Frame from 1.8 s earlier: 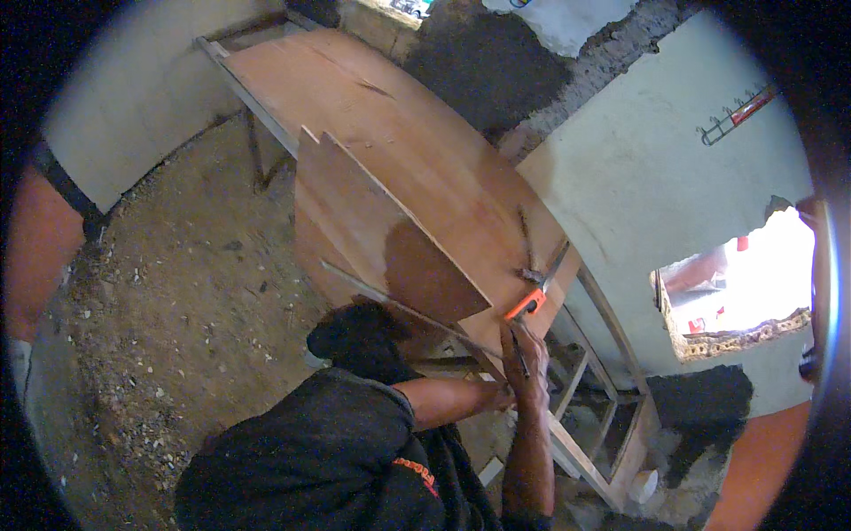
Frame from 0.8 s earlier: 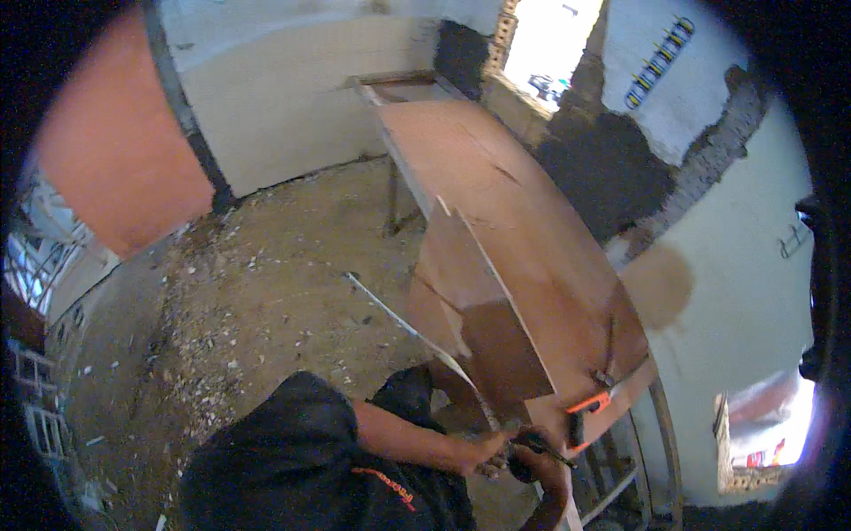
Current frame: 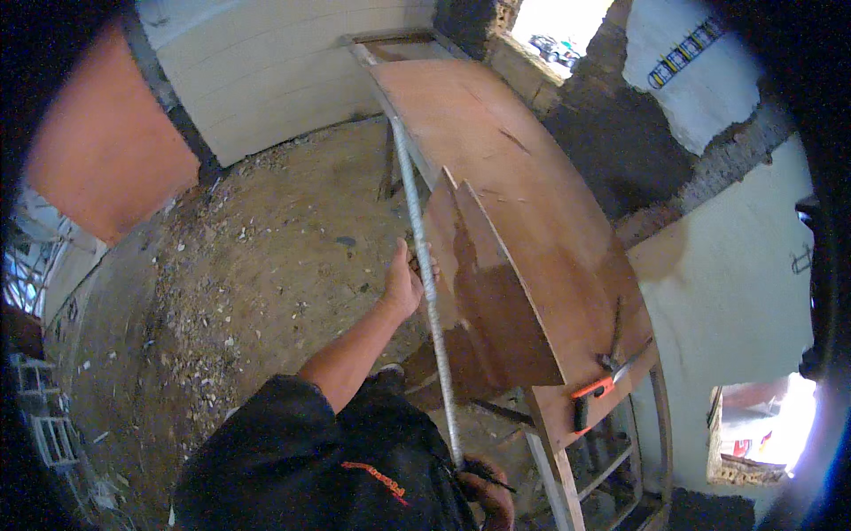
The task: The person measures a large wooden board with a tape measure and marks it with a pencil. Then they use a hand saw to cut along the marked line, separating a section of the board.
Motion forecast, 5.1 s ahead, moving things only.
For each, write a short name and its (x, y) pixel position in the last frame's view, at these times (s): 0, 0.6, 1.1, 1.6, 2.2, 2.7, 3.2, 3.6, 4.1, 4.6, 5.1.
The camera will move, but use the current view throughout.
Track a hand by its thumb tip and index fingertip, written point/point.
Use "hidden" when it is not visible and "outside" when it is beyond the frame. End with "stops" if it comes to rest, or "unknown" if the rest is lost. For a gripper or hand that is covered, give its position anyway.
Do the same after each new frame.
notched plywood board: (485, 299) (476, 302) (436, 277) (435, 133) (557, 176) (544, 189) (519, 189) (506, 184) (478, 208) (499, 203) (504, 203)
tape measure: (468, 483) (507, 476) (468, 430) (433, 458) (439, 442) (421, 406) (449, 385) (476, 379) (495, 369) (481, 394) (473, 388)
dark pencil: (489, 478) (528, 506) (489, 464) (436, 485) (427, 470) (419, 422) hidden hidden hidden (479, 411) (477, 419)
left hand: (408, 243)/(423, 251) (427, 187)/(424, 190) (382, 175)/(384, 193) outside (701, 210)/(697, 198) (642, 281)/(641, 276) (625, 277)/(631, 269) (540, 174)/(539, 154) (392, 154)/(385, 163) (411, 172)/(414, 180) (458, 260)/(466, 273)
right hand: (465, 478)/(465, 464) (511, 469)/(518, 463) (476, 424)/(492, 422) (439, 454)/(458, 451) (450, 440)/(458, 442) (429, 399)/(435, 412) (457, 379)/(466, 387) (477, 371)/(485, 378) (483, 360)/(494, 365) (476, 381)/(489, 382) (473, 388)/(480, 382)

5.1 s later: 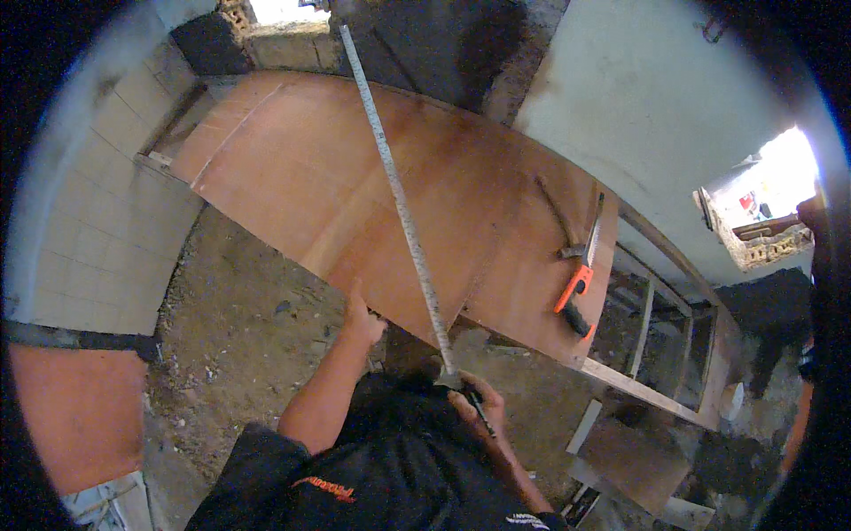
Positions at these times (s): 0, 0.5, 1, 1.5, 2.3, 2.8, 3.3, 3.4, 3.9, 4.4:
tape measure: (456, 389) (365, 402) (333, 447) (378, 455) (394, 443) (388, 435) stops
dark pencil: (480, 413) (405, 426) (508, 251) (482, 210) (480, 214) (426, 272) (430, 259) (425, 263) (432, 279) (432, 286)
left hand: (359, 280)/(378, 279) (360, 394)/(373, 395) (345, 432)/(348, 435) (387, 430)/(388, 437) (394, 416)/(394, 431) (386, 408)/(388, 419) stops
right hand: (455, 393)/(460, 377) (379, 409)/(375, 391) (492, 260)/(485, 270) (483, 223)/(502, 221) (462, 215)/(465, 236) (427, 304)/(428, 303) (426, 296)/(426, 295) (425, 299)/(427, 297) (427, 313)/(425, 309) (428, 314)/(426, 310)

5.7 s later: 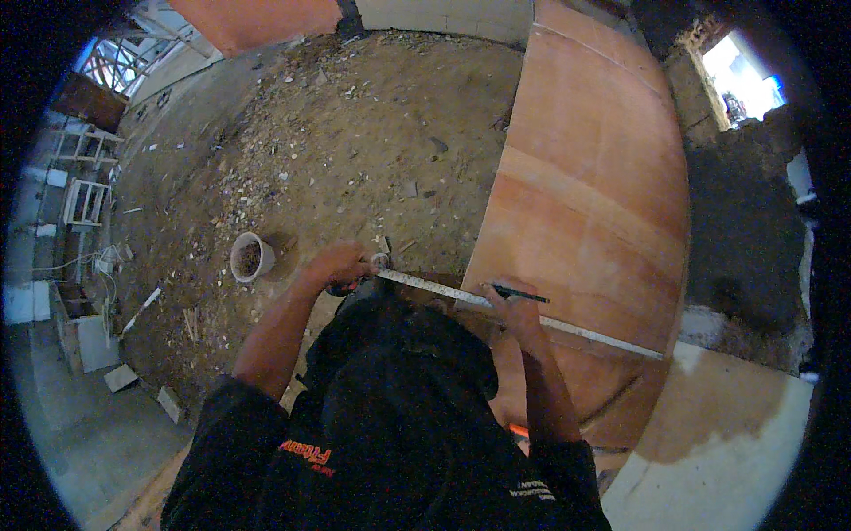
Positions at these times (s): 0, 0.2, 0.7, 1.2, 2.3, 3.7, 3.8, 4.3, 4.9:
tape measure: (346, 281) (344, 280) (340, 275) (361, 184) (432, 46) (442, 34) stops
dark pencil: (519, 293) (519, 294) (565, 299) (509, 264) (543, 85) (575, 58) (572, 64) stops
left hand: (376, 272)/(358, 277) (374, 272)/(357, 279) (370, 272)/(355, 277) (384, 171)/(380, 183) (454, 47)/(446, 51) (464, 35)/(454, 40) stops
right hand: (487, 292)/(488, 290) (488, 290)/(487, 287) (537, 274)/(527, 272) (501, 224)/(502, 225) (544, 70)/(550, 70) (548, 51)/(548, 54) (545, 55)/(543, 56) stops

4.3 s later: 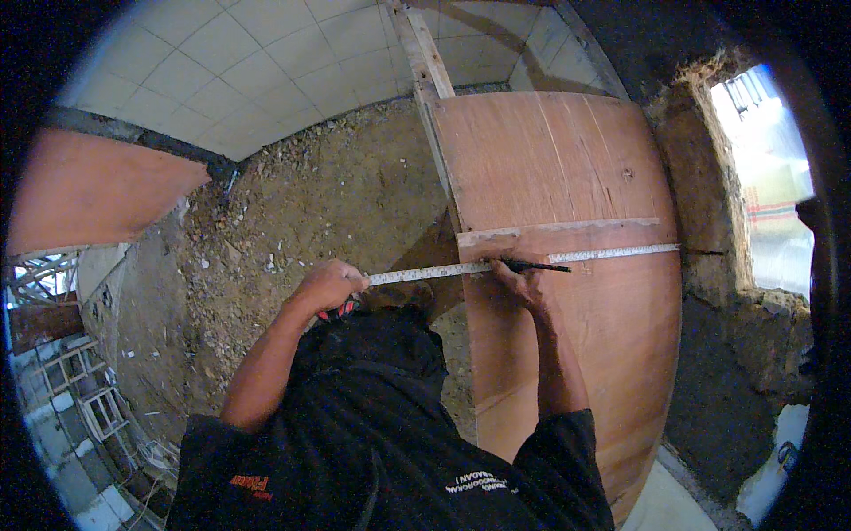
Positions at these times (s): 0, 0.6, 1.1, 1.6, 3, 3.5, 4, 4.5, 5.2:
tape measure: (339, 303) (341, 304) (342, 305) (384, 307) (333, 303) (333, 304) (331, 305) (330, 304) (318, 312)
dark pencil: (533, 265) (530, 267) (530, 268) hidden (520, 263) (519, 267) (521, 269) (517, 263) (565, 427)
left hand: (368, 285)/(357, 294) (369, 285)/(359, 293) (371, 287)/(360, 297) (397, 301)/(392, 307) (359, 284)/(347, 297) (359, 283)/(348, 296) (360, 285)/(350, 295) (354, 285)/(346, 296) (343, 322)/(338, 326)
right hand: (494, 264)/(488, 259) (494, 267)/(490, 257) (491, 268)/(486, 261) (480, 250)/(476, 245) (483, 259)/(475, 256) (481, 261)/(476, 252) (484, 263)/(477, 257) (482, 254)/(476, 251) (572, 415)/(563, 391)

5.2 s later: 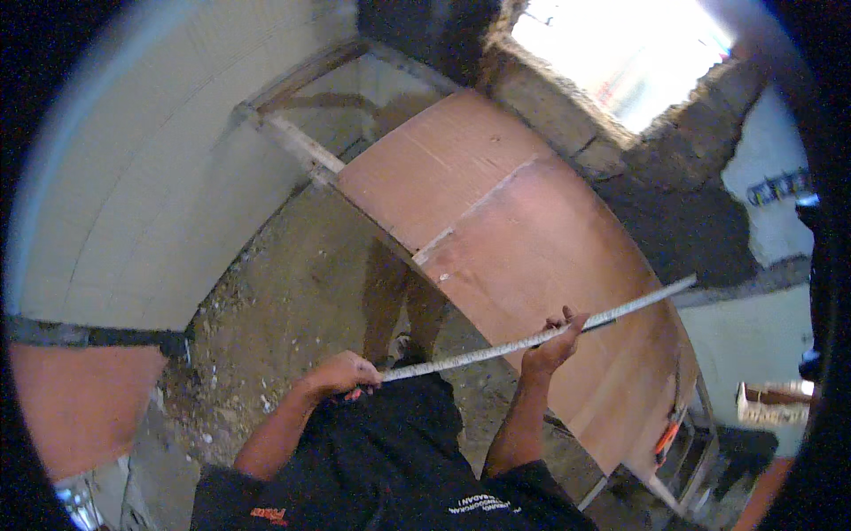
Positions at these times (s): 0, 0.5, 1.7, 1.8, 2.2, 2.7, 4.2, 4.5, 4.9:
tape measure: (354, 388) (370, 429) (423, 419) (408, 420) (397, 392) (343, 360) (360, 355) stops
dark pencil: (589, 327) (599, 451) (518, 357) (557, 338) (606, 295) (552, 236) (479, 249) (482, 249) (515, 251)
left hand: (379, 381)/(376, 388) (394, 433)/(398, 419) (438, 405)/(443, 394) (421, 407)/(426, 397) (410, 379)/(420, 370) (353, 349)/(367, 337) (363, 339)/(374, 331) stops
right hand: (586, 314)/(567, 308) (597, 433)/(586, 422) (495, 372)/(492, 371) (532, 345)/(524, 343) (582, 282)/(582, 289) (527, 238)/(529, 253) (456, 267)/(454, 268) (460, 263)/(456, 267) (506, 241)/(486, 253)

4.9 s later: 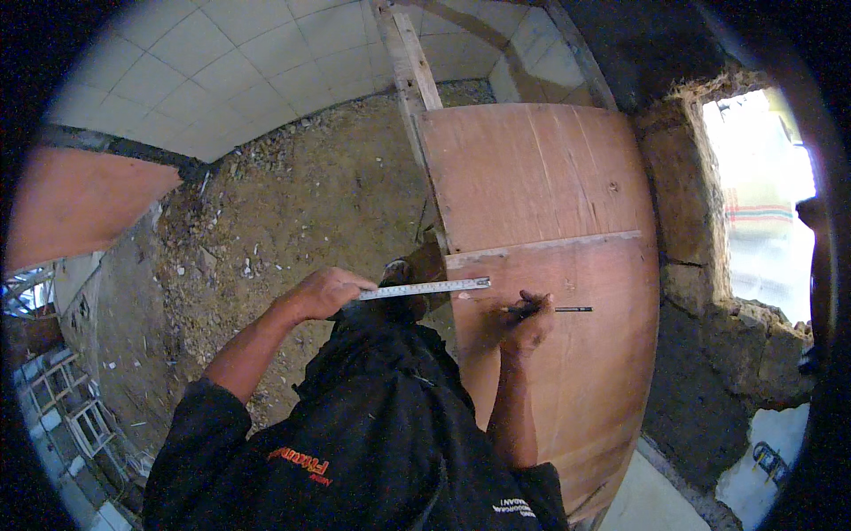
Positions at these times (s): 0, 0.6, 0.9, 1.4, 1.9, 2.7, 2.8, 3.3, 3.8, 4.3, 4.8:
tape measure: (342, 304) (340, 305) (340, 305) (340, 306) (333, 314) (316, 337) (320, 337) (326, 341) (478, 361) (497, 384) (491, 369)
dark pencil: (549, 309) (528, 309) (522, 314) (515, 314) (510, 313) (509, 311) (510, 311) (508, 309) (500, 378) (507, 394) (493, 387)
left hand: (354, 293)/(368, 290) (354, 291)/(367, 291) (355, 291)/(367, 291) (355, 293)/(366, 292) (346, 299)/(360, 298) (324, 323)/(341, 319) (326, 325)/(343, 321) (332, 328)/(351, 324) (480, 351)/(491, 353) (494, 372)/(503, 369) (493, 363)/(513, 355)
right hand: (549, 295)/(523, 288) (506, 285)/(500, 289) (499, 287)/(496, 289) (495, 289)/(494, 289) (491, 289)/(489, 284) (494, 288)/(489, 286) (492, 286)/(482, 285) (492, 290)/(491, 284) (479, 357)/(492, 335) (490, 377)/(507, 362) (482, 373)/(505, 361)

